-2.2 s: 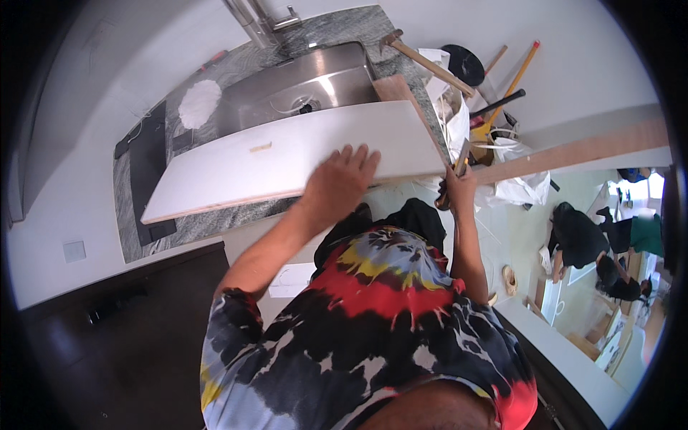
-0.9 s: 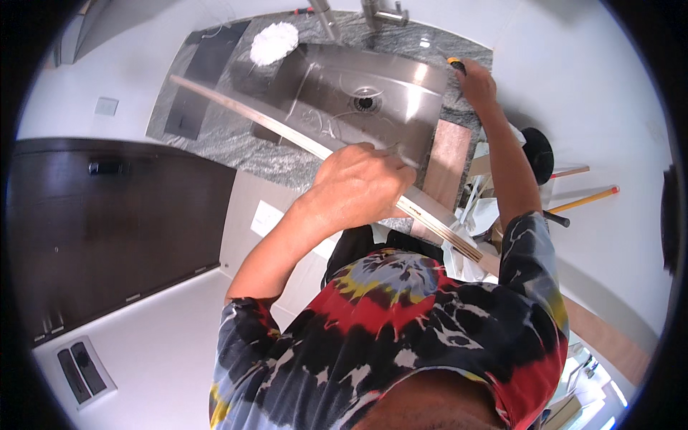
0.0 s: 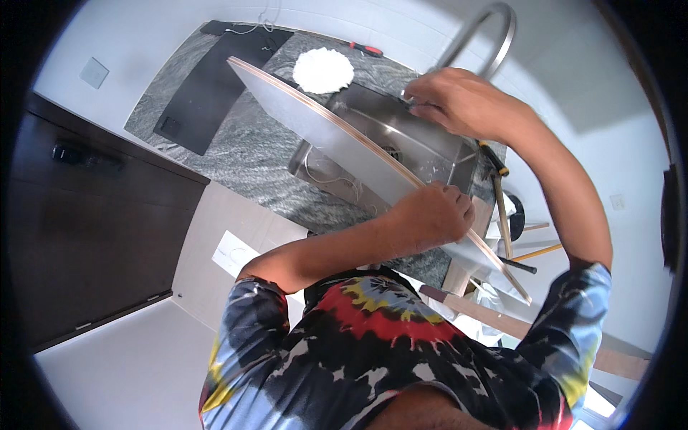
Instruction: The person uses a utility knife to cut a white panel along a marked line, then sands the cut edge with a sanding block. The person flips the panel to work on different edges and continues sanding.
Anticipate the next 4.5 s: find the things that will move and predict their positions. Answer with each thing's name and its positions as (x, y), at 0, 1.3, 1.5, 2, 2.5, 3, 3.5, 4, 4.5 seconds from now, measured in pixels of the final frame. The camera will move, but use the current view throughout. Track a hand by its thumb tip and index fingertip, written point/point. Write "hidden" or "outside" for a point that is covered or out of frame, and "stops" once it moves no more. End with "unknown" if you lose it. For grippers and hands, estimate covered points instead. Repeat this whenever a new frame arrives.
white plywood panel: (376, 172) (421, 201) (445, 223) (440, 215) (450, 234) (473, 266) (475, 260) stops
dark flat sanding block: (411, 99) (570, 146) (536, 335) (456, 280) (468, 279) (480, 278) (489, 277) (519, 270) (500, 275)
left hand: (452, 225)/(452, 212) (427, 211)/(423, 188) (435, 203)/(421, 175) (429, 191)/(416, 165) (436, 224)/(423, 196) (484, 268)/(489, 241) (482, 261)/(485, 238) stops
right hand: (421, 110)/(413, 95) (579, 171)/(581, 145) (537, 343)/(539, 339) (443, 290)/(456, 280) (440, 302)/(455, 297) (471, 279)/(489, 274) (471, 280)/(497, 278) (495, 281)/(529, 277) (477, 283)/(508, 278)

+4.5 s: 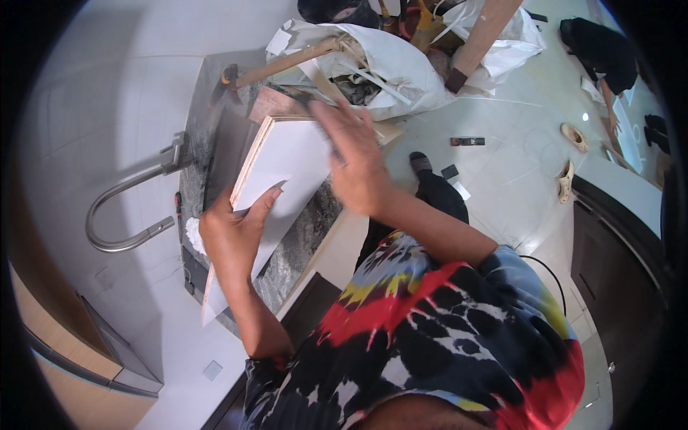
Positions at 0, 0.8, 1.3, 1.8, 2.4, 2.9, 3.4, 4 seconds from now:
white plywood panel: (274, 193) (272, 192) (277, 195) (280, 188) (271, 190) (270, 213) (275, 200) (269, 206)
dark flat sanding block: (317, 116) (276, 128) (308, 124) (363, 124) (307, 125) (273, 127) (302, 103) (337, 130)
right hand: (334, 153)/(317, 106) (315, 161)/(292, 104) (331, 160)/(306, 107) (363, 145)/(353, 107) (332, 156)/(313, 107) (304, 155)/(274, 105) (328, 142)/(314, 98) (351, 141)/(328, 122)

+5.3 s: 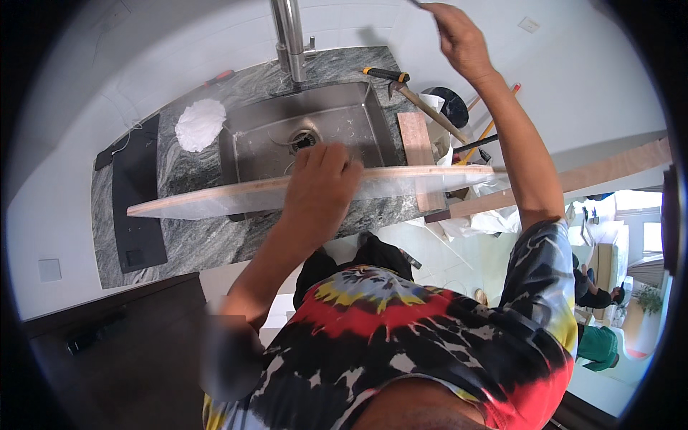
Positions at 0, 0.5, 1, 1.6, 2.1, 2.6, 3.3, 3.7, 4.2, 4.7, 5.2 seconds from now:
white plywood panel: (317, 188) (343, 228) (340, 226) (367, 271) (361, 342) (399, 339) (410, 325) (345, 320) (338, 314) (333, 309) (329, 303)
yellow and black utility knife: (385, 74) (374, 72) (367, 52) (454, 168) (506, 288) (472, 293) (449, 297) (383, 298) (379, 289) (376, 285) (386, 261)
dark flat sanding block: (419, 4) (327, 54) hidden hidden hidden hidden hidden hidden hidden hidden hidden
left hand: (350, 183)/(353, 173) (362, 231)/(326, 216) (341, 241)/(326, 229) (360, 351)/(348, 333) (344, 407)/(332, 389) (383, 368)/(382, 357) (413, 340)/(417, 335) (348, 337)/(354, 335) (345, 330)/(349, 328) (342, 323)/(347, 323) (349, 328)/(345, 332)
right hand: (441, 19)/(428, 3) (384, 71)/(381, 60) (375, 64)/(373, 51) (502, 241)/(479, 232) (491, 316)/(473, 299) (464, 314)/(457, 306) (443, 313)/(439, 307) (378, 312)/(377, 308) (376, 300)/(376, 297) (373, 295)/(373, 291) (383, 268)/(383, 264)

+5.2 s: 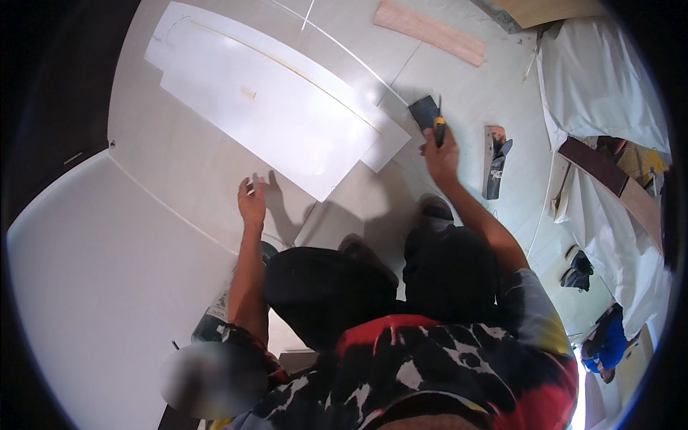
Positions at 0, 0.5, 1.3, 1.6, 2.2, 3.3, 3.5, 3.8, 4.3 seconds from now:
white plywood panel: (269, 107) (268, 107) (255, 105) (244, 99) stops
yellow and black utility knife: (440, 126) (397, 113) (416, 131) (375, 87) (211, 31) (210, 33) (252, 52) (215, 27) (204, 30)
left hand: (260, 179)/(251, 180) (277, 103)/(260, 91) (259, 78)/(238, 75) (261, 82)/(242, 77) (199, 46)/(191, 44) stops
right hand: (424, 130)/(429, 125) (383, 135)/(403, 113) (395, 150)/(419, 130) (359, 94)/(375, 89) (209, 35)/(219, 34) (208, 35)/(219, 33) (249, 52)/(259, 52) (212, 29)/(221, 28) (203, 31)/(214, 31)

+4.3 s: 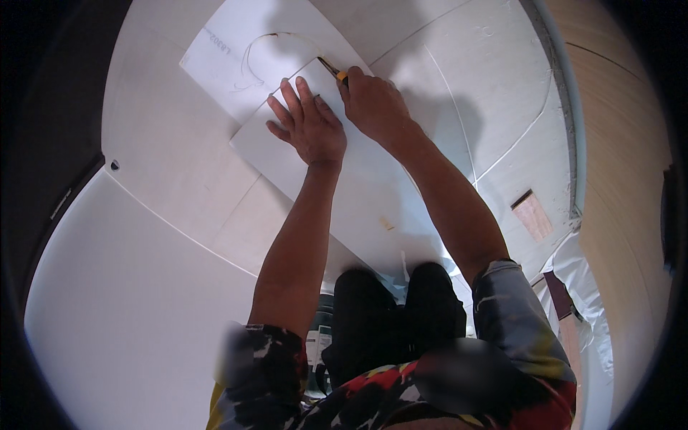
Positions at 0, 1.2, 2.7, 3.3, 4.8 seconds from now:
yellow and black utility knife: (341, 76) (341, 76) (362, 104) (340, 72) (392, 135)
right hand: (341, 83)/(356, 88) (340, 84)/(356, 90) (362, 114)/(375, 115) (339, 81)/(355, 86) (395, 149)/(403, 147)

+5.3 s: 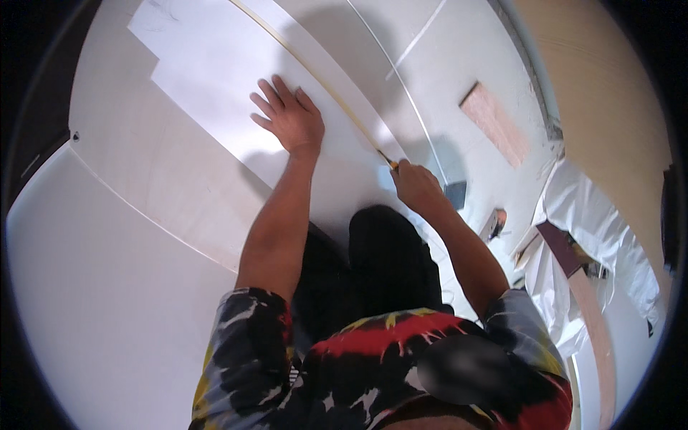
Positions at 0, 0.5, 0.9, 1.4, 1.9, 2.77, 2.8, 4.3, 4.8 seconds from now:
yellow and black utility knife: (393, 166) (301, 56) (380, 150) (310, 61) (397, 174) (392, 172) (394, 177) (423, 219) (400, 162)
right hand: (393, 169)/(402, 172) (299, 61)/(315, 64) (380, 155)/(389, 159) (311, 69)/(326, 73) (393, 171)/(402, 173) (395, 181)/(403, 181) (395, 183)/(404, 184) (423, 222)/(429, 223) (396, 168)/(404, 169)

